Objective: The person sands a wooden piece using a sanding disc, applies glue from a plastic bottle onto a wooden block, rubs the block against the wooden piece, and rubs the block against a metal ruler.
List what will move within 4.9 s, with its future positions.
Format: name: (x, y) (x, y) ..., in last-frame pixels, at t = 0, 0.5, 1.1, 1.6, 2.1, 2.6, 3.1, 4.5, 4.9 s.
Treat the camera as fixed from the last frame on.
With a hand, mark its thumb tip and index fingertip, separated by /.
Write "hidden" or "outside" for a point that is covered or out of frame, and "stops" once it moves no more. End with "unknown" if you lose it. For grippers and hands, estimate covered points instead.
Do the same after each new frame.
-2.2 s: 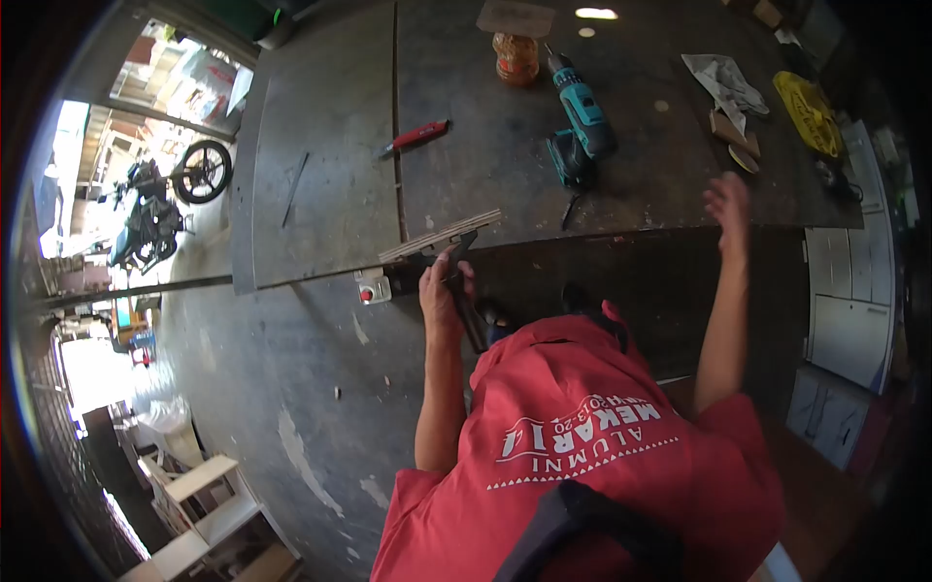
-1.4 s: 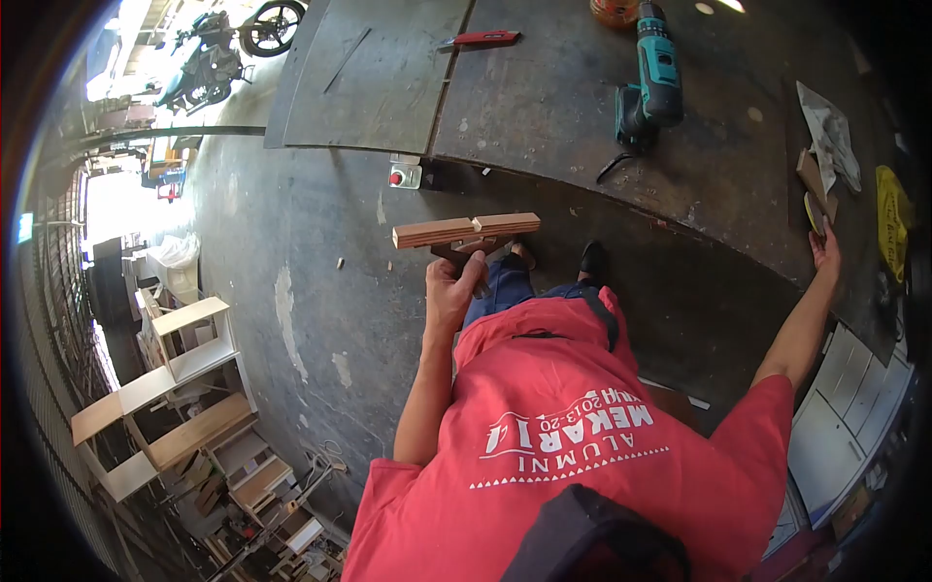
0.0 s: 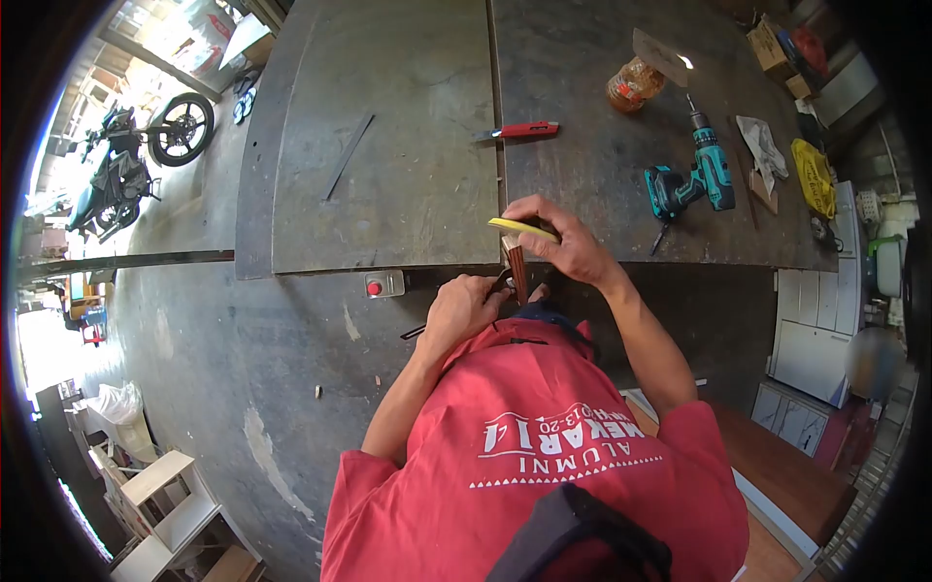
notched plywood strip on black metal miter gauge: (515, 265) (462, 248) (437, 281) (438, 280) (448, 267) (447, 269) (462, 287) (400, 240) (404, 240)
yellow and black sanding disc: (524, 228) (508, 207) (455, 235) (453, 240) (449, 287) (456, 266) (456, 263) (421, 236) (438, 246)
left hand: (505, 294)/(501, 292) (472, 268)/(468, 267) (454, 279)/(453, 274) (455, 281)/(452, 270) (446, 284)/(446, 263) (448, 279)/(447, 262) (446, 280)/(451, 266) (446, 262)/(458, 278) (456, 269)/(464, 291)
right hand: (520, 248)/(511, 223) (499, 225)/(500, 194) (453, 256)/(448, 233) (451, 258)/(444, 236) (444, 296)/(429, 279) (448, 286)/(445, 253) (456, 273)/(444, 259) (417, 265)/(406, 236) (431, 281)/(422, 247)

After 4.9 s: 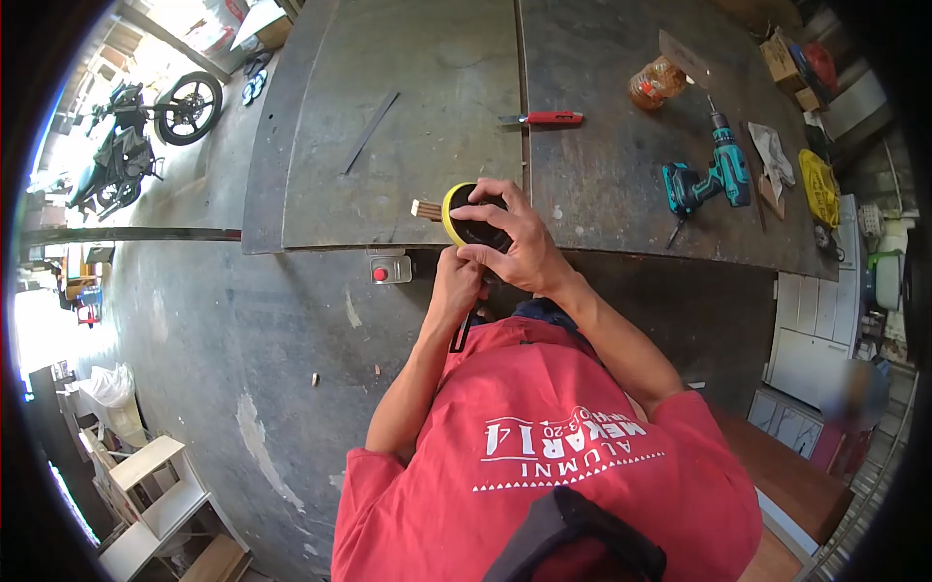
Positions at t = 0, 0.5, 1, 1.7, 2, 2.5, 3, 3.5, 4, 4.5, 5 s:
notched plywood strip on black metal miter gauge: (434, 212) (502, 257) (506, 255) (417, 218) (449, 215) (598, 275) (613, 352) (445, 424) (410, 361) (418, 199) (438, 115)
yellow and black sanding disc: (475, 217) (526, 244) (510, 237) (642, 219) (717, 240) stops
left hand: (486, 245)/(492, 269) (511, 274)/(516, 291) (517, 279)/(525, 294) (417, 233)/(444, 229) (462, 230)/(479, 219) (613, 292)/(611, 276) (605, 371)/(578, 312) (385, 439)/(407, 409) (394, 393)/(372, 347) (415, 213)/(404, 193) (437, 121)/(424, 119)
right hand: (467, 251)/(461, 214) (533, 260)/(518, 229) (519, 270)/(501, 233) (629, 227)/(641, 208) (711, 235)/(723, 230) (701, 240)/(672, 243) (657, 346)/(645, 332) (502, 416)/(495, 402) (464, 325)/(458, 337) (524, 149)/(517, 165) (517, 141)/(517, 146)

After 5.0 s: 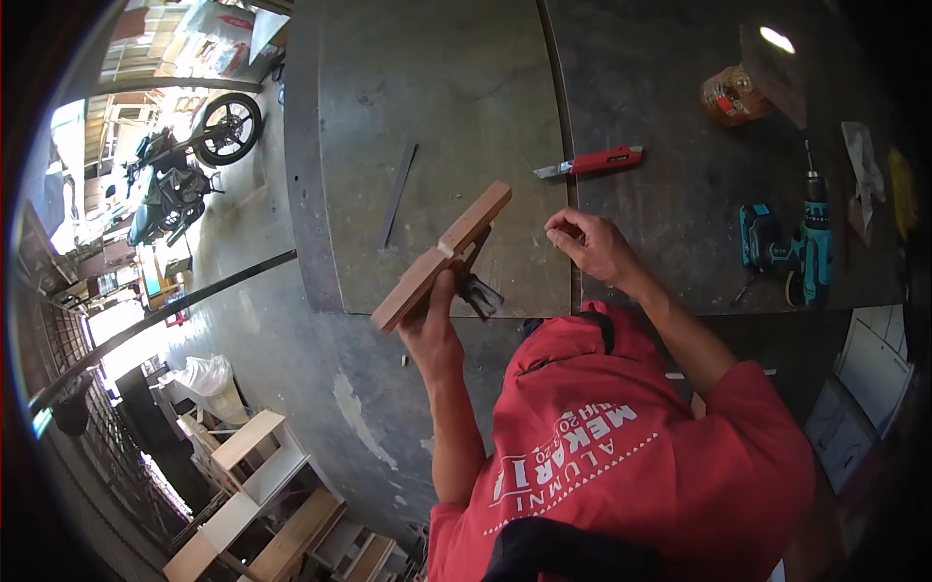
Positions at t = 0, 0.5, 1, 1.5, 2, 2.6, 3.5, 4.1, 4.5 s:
notched plywood strip on black metal miter gauge: (444, 253) (478, 240) (396, 255) (407, 274) (428, 281) (386, 289) (408, 357) (503, 270) (511, 258)
left hand: (441, 274)/(431, 255) (462, 248)/(464, 252) (378, 268)/(391, 245) (384, 295)/(394, 268) (397, 302)/(413, 282) (374, 328)/(382, 299) (377, 364)/(392, 344) (493, 258)/(487, 229) (562, 178)/(542, 133)
right hand: (552, 233)/(555, 232) (560, 246)/(558, 237) (458, 288)/(450, 278) (455, 295)/(450, 295) (467, 310)/(455, 301) (462, 335)/(455, 293) (439, 379)/(438, 360) (582, 367)/(591, 345) (721, 279)/(727, 267)

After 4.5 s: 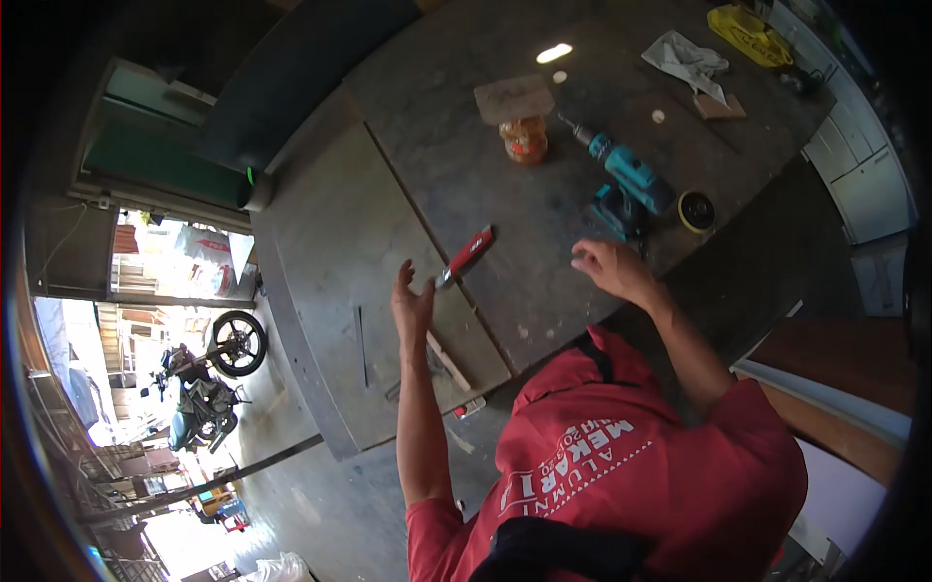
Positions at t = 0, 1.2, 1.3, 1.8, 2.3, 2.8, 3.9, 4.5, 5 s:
plastic bottle of orange glue: (524, 138) (486, 313) (486, 336) (456, 513) (421, 550) (410, 482) (395, 460) (413, 496) (414, 529)
flat square wooden glue spreader: (514, 99) (463, 279) (468, 308) (483, 260) (482, 456) (485, 422) (474, 403) (465, 424) (456, 447)
left hand: (432, 279)/(407, 259) (497, 311)/(448, 299) (502, 337)/(451, 322) (459, 523)/(421, 504) (430, 566)/(402, 537) (422, 505)/(404, 465) (415, 461)/(394, 432) (429, 500)/(414, 462) (430, 534)/(410, 492)
right hand: (576, 265)/(579, 253) (471, 285)/(450, 250) (467, 314)/(452, 293) (444, 291)/(446, 286) (466, 499)/(455, 479) (478, 440)/(466, 424) (476, 396)/(463, 391) (476, 420)/(465, 416) (477, 455)/(460, 448)

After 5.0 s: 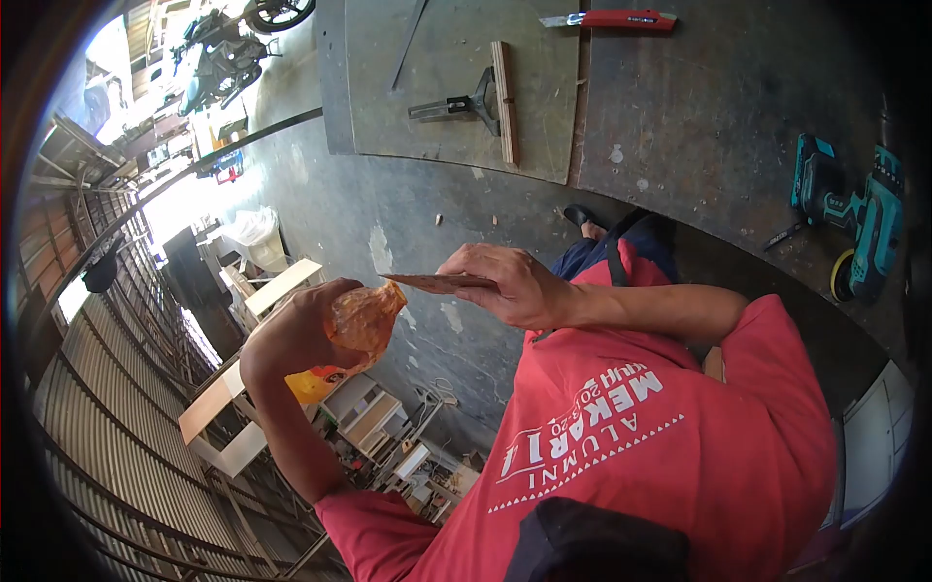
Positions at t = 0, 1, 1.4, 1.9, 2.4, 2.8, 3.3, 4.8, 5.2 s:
notched plywood strip on black metal miter gauge: (502, 102) (502, 102) (502, 102) (502, 102) (502, 102) (502, 102) (502, 102) (367, 297) (362, 302)
plastic bottle of orange glue: (349, 333) (342, 339) (352, 342) (349, 318) (321, 256) (275, 211) (375, 59) (358, 80) (358, 80)
flat square wooden glue spreader: (438, 281) (425, 302) (418, 309) (406, 291) (391, 218) (379, 198) (694, 266) (323, 309) (321, 314)
left hand: (360, 362)/(363, 289) (357, 374)/(351, 301) (361, 371)/(356, 307) (364, 345)/(349, 271) (361, 262)/(327, 199) (343, 190)/(302, 128) (434, 41)/(382, 11) (360, 297)/(350, 285) (356, 304)/(349, 292)
right hand: (459, 293)/(444, 276) (446, 315)/(434, 297) (437, 320)/(425, 302) (426, 297)/(405, 289) (439, 224)/(386, 225) (425, 218)/(371, 206) (679, 300)/(732, 275) (348, 328)/(319, 323) (345, 334)/(319, 328)

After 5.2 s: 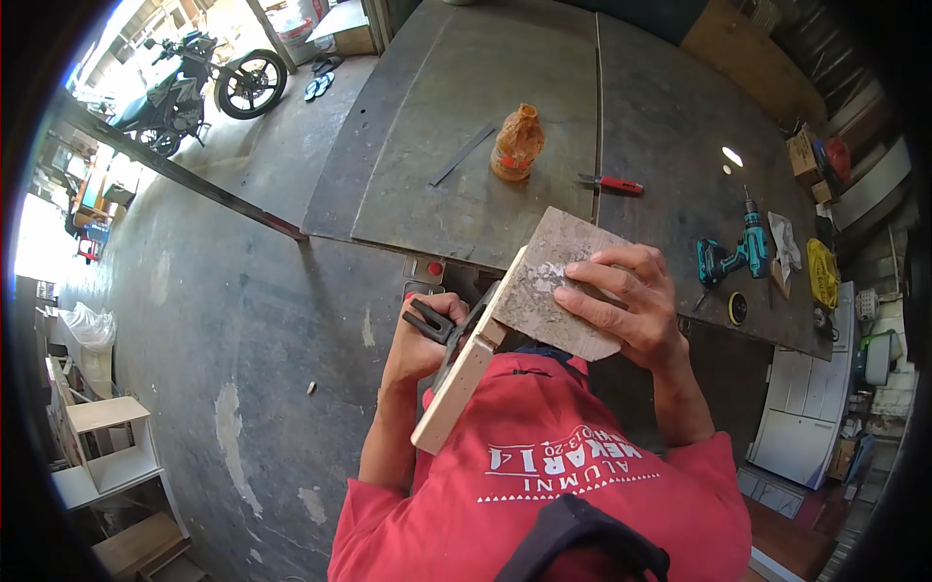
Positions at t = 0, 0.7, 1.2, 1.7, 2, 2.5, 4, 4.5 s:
notched plywood strip on black metal miter gauge: (473, 349) (455, 351) (461, 351) (451, 346) (459, 344) (458, 338) (413, 263) (419, 283)
flat square wooden glue spreader: (561, 282) (557, 268) (558, 259) (563, 282) (534, 297) (522, 308) (575, 302) (514, 310)
left hand: (480, 344)/(455, 334) (460, 347)/(435, 336) (460, 345)/(436, 335) (448, 339)/(427, 330) (455, 333)/(431, 326) (452, 326)/(428, 325) (425, 291)/(400, 278) (412, 299)/(404, 289)
right hand: (580, 315)/(563, 297) (572, 301)/(553, 276) (573, 290)/(553, 265) (576, 313)/(559, 291) (552, 329)/(533, 311) (545, 343)/(522, 321) (593, 317)/(599, 287) (531, 344)/(517, 310)

